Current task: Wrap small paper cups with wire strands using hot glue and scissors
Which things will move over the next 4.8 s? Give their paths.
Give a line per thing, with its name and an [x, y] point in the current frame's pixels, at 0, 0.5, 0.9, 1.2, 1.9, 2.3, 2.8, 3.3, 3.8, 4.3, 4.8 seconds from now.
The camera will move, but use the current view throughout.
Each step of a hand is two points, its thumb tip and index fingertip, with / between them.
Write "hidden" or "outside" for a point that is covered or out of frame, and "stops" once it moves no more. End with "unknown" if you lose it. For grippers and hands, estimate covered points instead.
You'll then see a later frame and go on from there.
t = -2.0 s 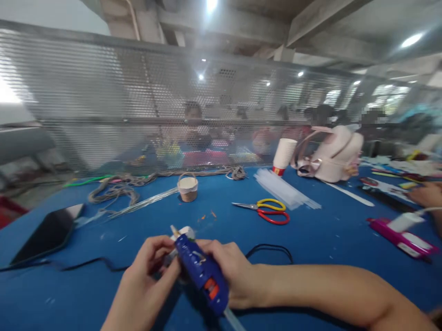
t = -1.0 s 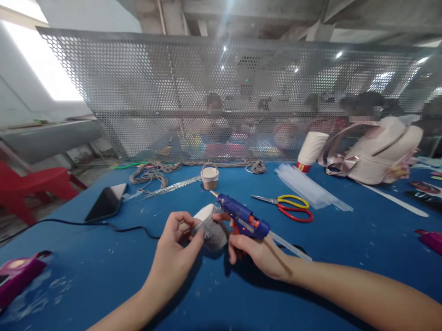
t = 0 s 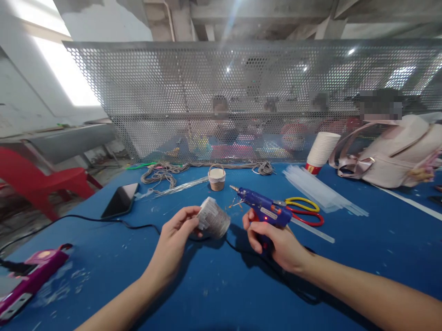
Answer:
blue hot glue gun: [264, 210] [258, 218] [249, 223] [248, 226] [249, 218] [243, 219] [243, 224] [253, 222] [256, 218] [252, 223] [252, 224]
small paper cup wrapped in grey cord and lace: [213, 219] [205, 222] [205, 222] [207, 219] [215, 220] [214, 217] [215, 222] stops
left hand: [201, 218]/[205, 214] [200, 215]/[198, 210] [204, 215]/[199, 212] [205, 215]/[205, 216] [215, 224]/[210, 228] [222, 229]/[220, 229] [219, 225]/[214, 215] [217, 225]/[220, 225] [213, 224]/[213, 225] stops
right hand: [251, 224]/[250, 223] [245, 230]/[242, 234] [241, 237]/[242, 245] [238, 241]/[245, 257] [235, 229]/[237, 228] [229, 231]/[231, 222] [227, 237]/[227, 225] [235, 235]/[233, 227] [250, 237]/[258, 248] [250, 241]/[258, 252] [248, 242]/[262, 251]

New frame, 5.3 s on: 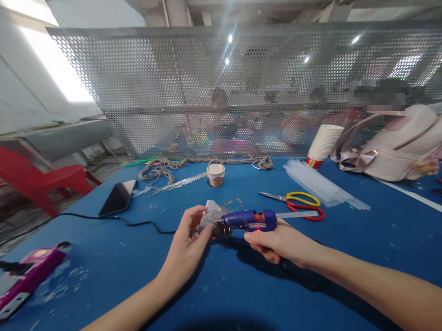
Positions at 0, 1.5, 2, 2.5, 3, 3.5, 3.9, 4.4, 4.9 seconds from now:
blue hot glue gun: [250, 221] [250, 228] [249, 228] [253, 225] [260, 208] [258, 212] [258, 212] [252, 221] [244, 237]
small paper cup wrapped in grey cord and lace: [215, 219] [215, 218] [214, 220] [214, 218] [220, 222] [217, 224] [217, 224] [220, 223] [218, 227]
left hand: [213, 222]/[209, 211] [213, 223]/[207, 213] [212, 223]/[207, 213] [210, 222]/[204, 214] [216, 222]/[214, 221] [216, 226]/[210, 233] [224, 231]/[213, 233] [222, 232]/[225, 223] [226, 244]/[232, 225]
right hand: [243, 238]/[261, 248] [245, 241]/[258, 247] [246, 241]/[258, 245] [246, 241]/[262, 248] [245, 219]/[252, 224] [244, 222]/[251, 227] [244, 222]/[250, 228] [243, 240]/[241, 230] [242, 252]/[244, 243]

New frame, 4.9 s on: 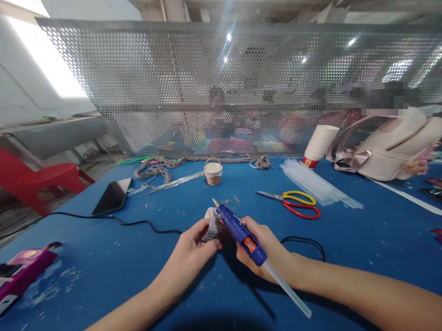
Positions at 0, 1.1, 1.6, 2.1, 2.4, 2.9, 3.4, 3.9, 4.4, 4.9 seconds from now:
blue hot glue gun: [240, 235] [249, 213] [260, 205] [263, 199] [258, 207] [256, 209] [256, 211] [253, 209] [259, 200] [265, 194]
small paper cup wrapped in grey cord and lace: [215, 226] [222, 228] [225, 228] [218, 222] [214, 222] [206, 219] [206, 219] [211, 220] [214, 203] [221, 188]
left hand: [222, 243]/[229, 224] [223, 242]/[227, 228] [218, 238]/[224, 225] [205, 213]/[202, 207] [211, 217]/[202, 213] [199, 226]/[193, 228] [206, 218]/[198, 226] [217, 233]/[204, 239] [209, 214]/[218, 200] [214, 196]/[225, 188]
right hand: [239, 251]/[241, 242] [245, 240]/[231, 235] [248, 224]/[240, 217] [245, 209]/[250, 210] [240, 217]/[247, 219] [239, 220]/[245, 222] [238, 220]/[244, 224] [237, 222]/[243, 223] [245, 210]/[248, 212] [251, 204]/[254, 205]

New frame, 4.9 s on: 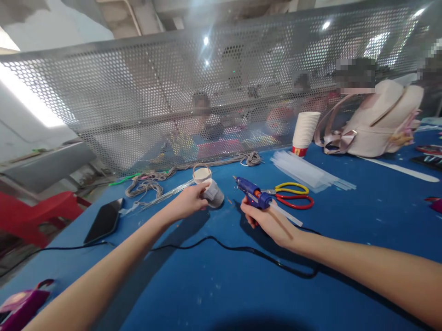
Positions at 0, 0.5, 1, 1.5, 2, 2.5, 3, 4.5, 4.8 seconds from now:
small paper cup wrapped in grey cord and lace: [213, 194] [216, 192] [200, 204] [199, 205] [201, 195] [204, 191] [199, 204] [200, 209] [203, 208]
left hand: [204, 204]/[216, 193] [201, 195]/[212, 190] [193, 200]/[197, 190] [174, 208]/[184, 194] [198, 201]/[193, 206] [200, 194]/[201, 193] [191, 196]/[198, 191] [179, 206]/[181, 195] [199, 211]/[201, 211]

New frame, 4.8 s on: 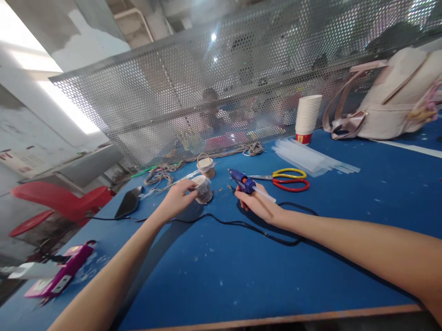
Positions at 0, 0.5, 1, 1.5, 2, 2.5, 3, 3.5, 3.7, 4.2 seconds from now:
blue hot glue gun: [242, 181] [238, 190] [232, 211] [230, 215] [229, 220] [233, 196] [233, 194] [232, 187] [231, 190] [228, 192]
small paper cup wrapped in grey cord and lace: [202, 190] [203, 197] [206, 206] [201, 208] [203, 210] [211, 208] [210, 207] [187, 199] [179, 196] [183, 193]
left hand: [198, 192]/[201, 193] [189, 200]/[193, 201] [193, 203]/[197, 205] [191, 213]/[200, 206] [193, 217]/[196, 206] [199, 220]/[198, 207] [200, 221]/[205, 198] [173, 191]/[182, 187] [166, 187]/[182, 184] [171, 193]/[184, 185]
right hand: [236, 193]/[238, 193] [233, 201]/[237, 199] [234, 224]/[236, 219] [232, 228]/[233, 223] [233, 229]/[229, 224] [226, 212]/[227, 200] [225, 212]/[229, 202] [235, 200]/[236, 196] [244, 197]/[240, 193] [246, 194]/[235, 192]

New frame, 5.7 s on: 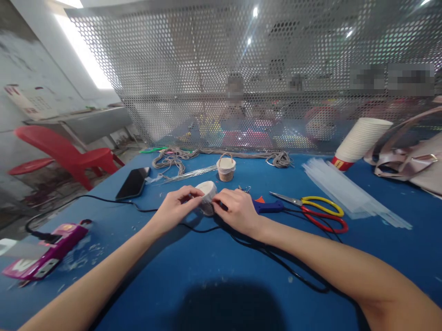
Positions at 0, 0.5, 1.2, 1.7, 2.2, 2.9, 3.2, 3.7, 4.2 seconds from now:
blue hot glue gun: [261, 206] [261, 206] [261, 206] [251, 207] [251, 206] [250, 252] [247, 259] [234, 220] [237, 211]
small paper cup wrapped in grey cord and lace: [207, 198] [205, 202] [206, 203] [208, 204] [213, 207] [212, 216] [213, 219] [216, 227] [220, 228]
left hand: [202, 198]/[203, 202] [203, 197]/[199, 205] [202, 199]/[197, 206] [203, 199]/[200, 205] [205, 202]/[200, 209] [206, 205]/[210, 203] [209, 206]/[212, 205] [209, 208]/[220, 210] [217, 220]/[221, 216]
right hand: [213, 202]/[213, 205] [216, 209]/[209, 206] [223, 211]/[216, 206] [268, 214]/[262, 211] [269, 211]/[256, 207] [248, 258]/[242, 246] [245, 261]/[240, 252] [225, 228]/[226, 221] [225, 219]/[229, 217]

